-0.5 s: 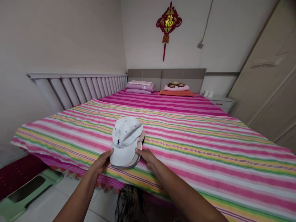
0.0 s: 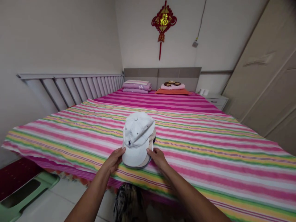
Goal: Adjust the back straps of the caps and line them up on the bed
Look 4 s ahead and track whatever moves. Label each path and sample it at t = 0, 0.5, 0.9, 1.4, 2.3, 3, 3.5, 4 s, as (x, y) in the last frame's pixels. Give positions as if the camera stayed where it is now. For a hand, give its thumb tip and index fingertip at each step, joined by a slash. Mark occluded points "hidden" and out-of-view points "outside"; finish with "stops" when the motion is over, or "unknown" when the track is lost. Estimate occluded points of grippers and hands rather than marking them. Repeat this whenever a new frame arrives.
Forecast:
white baseball cap: (138, 138) (139, 141) (139, 141) (139, 141) (139, 141) (139, 136) (179, 165) (192, 178)
beige baseball cap: (149, 153) (144, 147) stops
left hand: (126, 149)/(129, 148) (126, 153)/(128, 152) (156, 209)/(155, 212) (168, 174)/(170, 198) (147, 167)/(149, 179) (132, 154)/(130, 150) (169, 211)/(172, 193) (162, 172)/(176, 178)
right hand: (147, 149)/(148, 152) (151, 165)/(152, 166) outside (268, 204)/(237, 204) (179, 191)/(185, 195) (173, 209)/(179, 216) (201, 174)/(183, 157) (217, 174)/(200, 162)

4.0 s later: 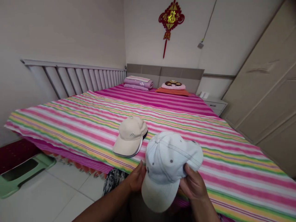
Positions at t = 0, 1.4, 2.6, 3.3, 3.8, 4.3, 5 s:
white baseball cap: (169, 166) (164, 205) (149, 203) (147, 202) (149, 204) stops
left hand: (145, 159)/(156, 166) (153, 166)/(154, 163) (151, 160)/(153, 162) (152, 159)/(155, 161) (155, 161)/(156, 161) (155, 166)/(160, 159) (160, 169)/(165, 162)
right hand: (185, 162)/(175, 152) (196, 186)/(190, 189) (171, 166)/(170, 172) (165, 164)/(167, 172) (164, 166)/(165, 172) (163, 163)/(167, 172) (165, 165)/(168, 173)

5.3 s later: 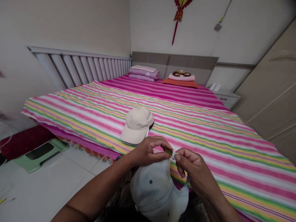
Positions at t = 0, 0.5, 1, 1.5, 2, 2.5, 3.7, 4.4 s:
white baseball cap: (157, 190) (157, 191) (156, 189) (156, 190) (156, 192) (155, 188) (181, 188) (175, 200)
left hand: (170, 157)/(173, 151) (171, 158)/(174, 152) (170, 157)/(175, 150) (168, 157)/(172, 150) (168, 157)/(171, 150) (167, 155)/(169, 149) (188, 155)/(189, 143) (178, 161)/(178, 152)
right hand: (174, 153)/(176, 161) (172, 152)/(178, 164) (171, 151)/(174, 161) (173, 153)/(173, 160) (172, 156)/(173, 164) (172, 155)/(174, 163) (198, 143)/(199, 152) (188, 161)/(189, 164)

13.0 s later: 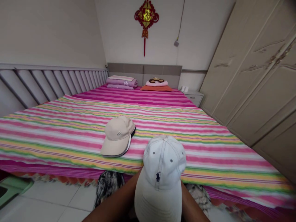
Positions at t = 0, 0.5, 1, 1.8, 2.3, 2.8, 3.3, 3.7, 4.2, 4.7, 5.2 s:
white baseball cap: hidden (162, 175) (155, 168) (181, 151) (193, 136) (191, 140) stops

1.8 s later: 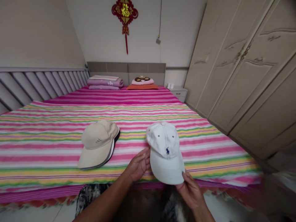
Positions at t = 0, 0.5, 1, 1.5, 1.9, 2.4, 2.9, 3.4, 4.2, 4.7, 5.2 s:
white baseball cap: (165, 150) (177, 133) (175, 137) stops
beige baseball cap: (98, 142) (98, 142) (98, 142) (98, 142) (98, 142) (98, 142) (98, 142) (98, 144) (92, 143) stops
left hand: (147, 154)/(150, 148) (146, 167)/(149, 165) (146, 167)/(148, 165) (146, 168)/(148, 166) (146, 169)/(148, 167) (145, 169)/(148, 166) (112, 166)/(114, 165) (91, 162)/(90, 157) (83, 162)/(84, 156) (77, 166)/(74, 172) (71, 171)/(71, 170)
right hand: (182, 171)/(179, 160) (190, 148)/(190, 143) (184, 150)/(185, 148) (181, 153)/(184, 151) (179, 156)/(183, 156) (163, 167)/(163, 167) (151, 177)/(152, 175) (150, 177)/(151, 176) stops

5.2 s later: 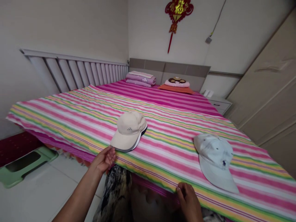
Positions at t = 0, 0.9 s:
beige baseball cap: (129, 130) (168, 157)
left hand: (112, 148)/(112, 147) (153, 187)/(156, 174)
right hand: (178, 187)/(178, 189) (202, 170)/(183, 161)

